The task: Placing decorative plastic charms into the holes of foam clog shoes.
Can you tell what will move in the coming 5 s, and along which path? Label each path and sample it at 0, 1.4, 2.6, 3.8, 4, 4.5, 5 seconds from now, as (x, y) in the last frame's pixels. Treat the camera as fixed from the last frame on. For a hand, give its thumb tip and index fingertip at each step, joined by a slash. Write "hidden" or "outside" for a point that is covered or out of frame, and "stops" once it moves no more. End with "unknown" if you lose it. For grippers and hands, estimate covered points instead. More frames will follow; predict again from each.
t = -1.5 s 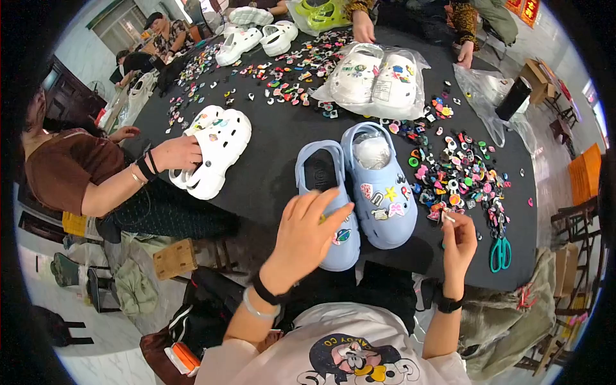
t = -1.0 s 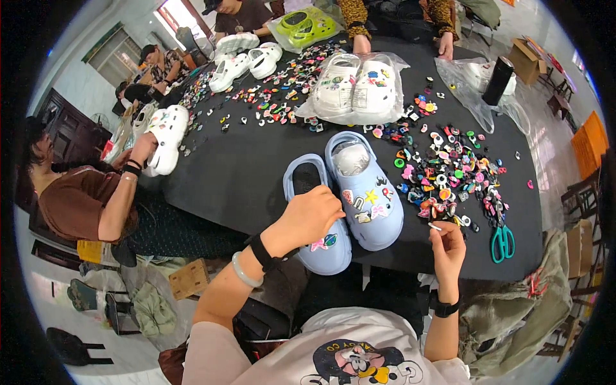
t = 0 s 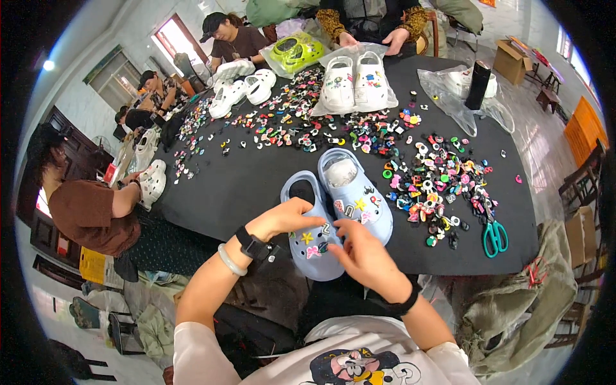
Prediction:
light blue foam clog: (312, 227) (313, 241) (314, 243) stops
black and white letter charm: (326, 229) (328, 258) (348, 261) (423, 208) hidden hidden hidden
teal planet charm: (324, 247) (324, 247) (324, 247) (324, 247) (324, 247) (314, 271) (321, 279)
left hand: (323, 223)/(315, 228) (331, 250)/(311, 251) (331, 243)/(324, 249) (323, 236)/(311, 239) (323, 246)/(307, 245) (320, 267)/(317, 271) (311, 283)/(305, 273)
right hand: (333, 249)/(339, 224) (324, 261)/(333, 264) (337, 264)/(346, 268) (438, 209)/(424, 210) (375, 261)/(375, 254) (322, 286)/(347, 280) (323, 291)/(341, 283)

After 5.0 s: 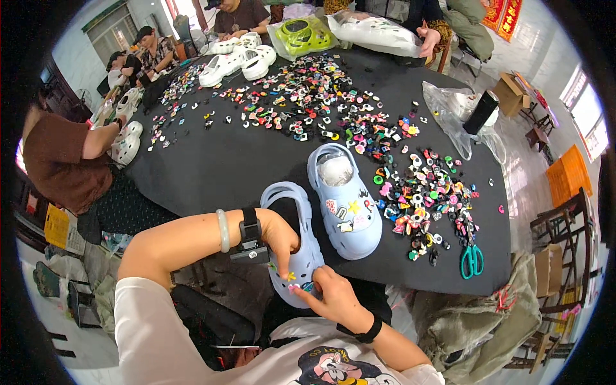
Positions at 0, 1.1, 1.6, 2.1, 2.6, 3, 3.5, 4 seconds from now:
yellow starfish charm: (291, 276) (291, 276) (291, 276) (303, 261) (316, 246) hidden hidden hidden
left hand: (288, 283)/(280, 270) (305, 259)/(299, 252) (310, 245)/(281, 244) (313, 243)/(286, 247) (309, 246)/(289, 243) (318, 248)/(287, 243) (312, 248)/(303, 249) (306, 244)/(295, 245)
right hand: (299, 292)/(317, 286) (355, 261)/(344, 264) (289, 273)/(314, 270) (306, 256)/(318, 261) (316, 253)/(324, 250) (304, 264)/(318, 251) (310, 264)/(321, 258) (315, 275)/(324, 268)

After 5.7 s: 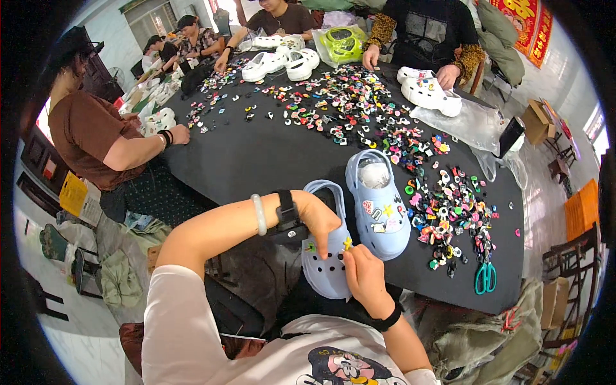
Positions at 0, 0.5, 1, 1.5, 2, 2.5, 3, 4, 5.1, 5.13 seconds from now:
pink butterfly charm: hidden (341, 267) (319, 260) (328, 257) (326, 261) (329, 255) (332, 251) stops
left hand: (321, 261)/(322, 251) (338, 291)/(337, 264) (319, 266)/(318, 259) (325, 263)/(317, 252) (325, 266)/(331, 230) (327, 263)/(330, 232) (331, 256)/(329, 234) (318, 257)/(304, 252) (311, 264)/(304, 264) (314, 264)/(307, 265)
right hand: (344, 254)/(348, 257) (346, 265)/(345, 272) (345, 273)/(346, 275) (341, 275)/(343, 277) (336, 279)/(340, 280) (335, 276)/(340, 277) (333, 274)/(338, 274) (332, 280)/(351, 267) stops

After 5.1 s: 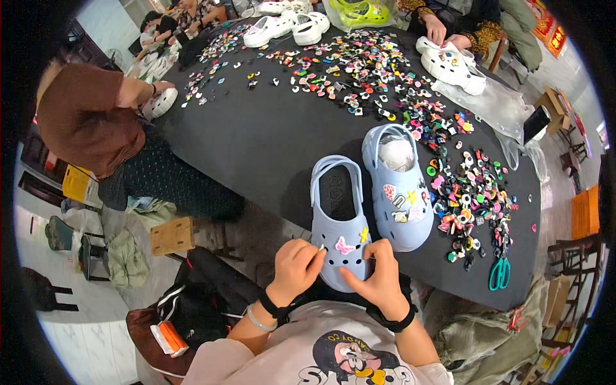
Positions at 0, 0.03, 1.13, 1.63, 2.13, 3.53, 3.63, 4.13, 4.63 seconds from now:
teal planet charm: hidden hidden hidden hidden (399, 267) (322, 265) (328, 264) (366, 255) (379, 245)
left hand: (322, 252)/(314, 253) (325, 253)/(317, 254) (323, 249)/(306, 232) (328, 247)/(308, 223) (320, 248)/(309, 223) (332, 266)/(323, 248) (331, 265)/(321, 246) (339, 261)/(307, 231) (337, 260)/(308, 228)
right hand: (343, 270)/(366, 255) (344, 270)/(367, 255) (341, 269)/(363, 257) (345, 262)/(367, 250) (394, 262)/(373, 235) (350, 270)/(349, 262) (357, 269)/(353, 259) (356, 263)/(359, 251) (350, 265)/(365, 241)

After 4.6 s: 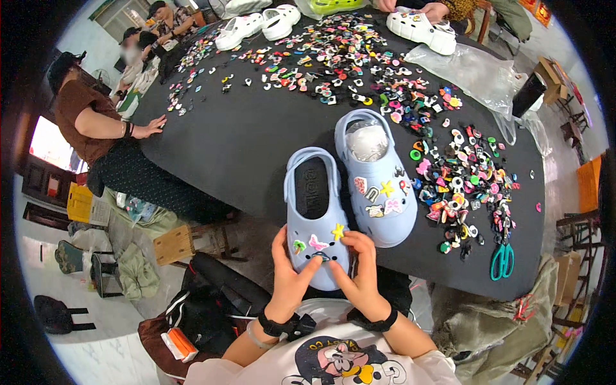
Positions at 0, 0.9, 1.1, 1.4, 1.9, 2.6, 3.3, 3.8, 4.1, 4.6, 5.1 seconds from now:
light blue foam clog: (317, 219) (310, 212) (295, 195) (290, 179) (283, 175) stops
light blue foam clog with paper stuffing: (375, 178) (375, 178) (375, 178) (375, 178) (380, 174) (356, 218) stops
teal planet charm: (321, 257) (276, 209) stops
small black charm: (399, 173) (399, 173) (399, 173) (399, 173) (399, 173) (399, 173) (377, 220) (399, 214) (437, 183) hidden hidden
yellow starfish charm: (387, 189) (387, 189) (387, 189) (387, 189) (387, 189) (387, 189) (387, 189) (387, 189) (387, 189) (387, 189) (395, 218)
left hand: (319, 259)/(288, 227) (327, 280)/(280, 226) (307, 256)/(262, 207) (299, 231)/(260, 193) (362, 216)/(356, 178) (360, 218)/(352, 209) (371, 217)/(353, 212) (371, 219)/(353, 215) (371, 217)/(353, 209) (363, 227)/(362, 214) (365, 226)/(365, 215)
right hand: (332, 264)/(345, 239) (334, 273)/(344, 236) (320, 253)/(328, 216) (304, 255)/(307, 216) (381, 241)/(417, 192) (346, 289)/(379, 252) (368, 234)/(384, 225) (401, 208)/(398, 208) (442, 189)/(437, 183) (351, 255)/(374, 245) (395, 222)/(397, 220)

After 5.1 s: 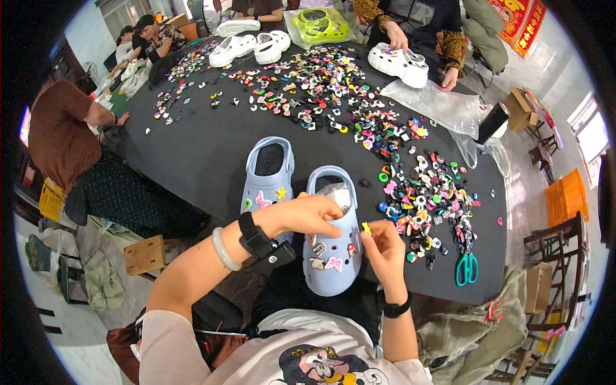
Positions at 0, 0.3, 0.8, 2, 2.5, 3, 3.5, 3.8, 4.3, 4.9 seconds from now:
yellow starfish charm: (366, 228) (355, 234) stops
red letter P charm: (351, 249) (351, 249) (351, 249) (351, 249) (374, 237) (398, 224) hidden hidden hidden hidden
pink butterfly charm: (334, 264) (334, 264) (334, 264) (334, 264) (334, 264) (334, 264) (334, 264) (333, 261) (369, 244) (358, 252)
right hand: (365, 234)/(367, 232) (358, 241)/(361, 234) (364, 251)/(361, 247) (351, 240)/(358, 232) (348, 251)/(359, 251) (387, 229)/(384, 237) (330, 273)/(351, 263) (330, 268)/(346, 263) (377, 242)/(365, 240) (356, 261)/(361, 241)

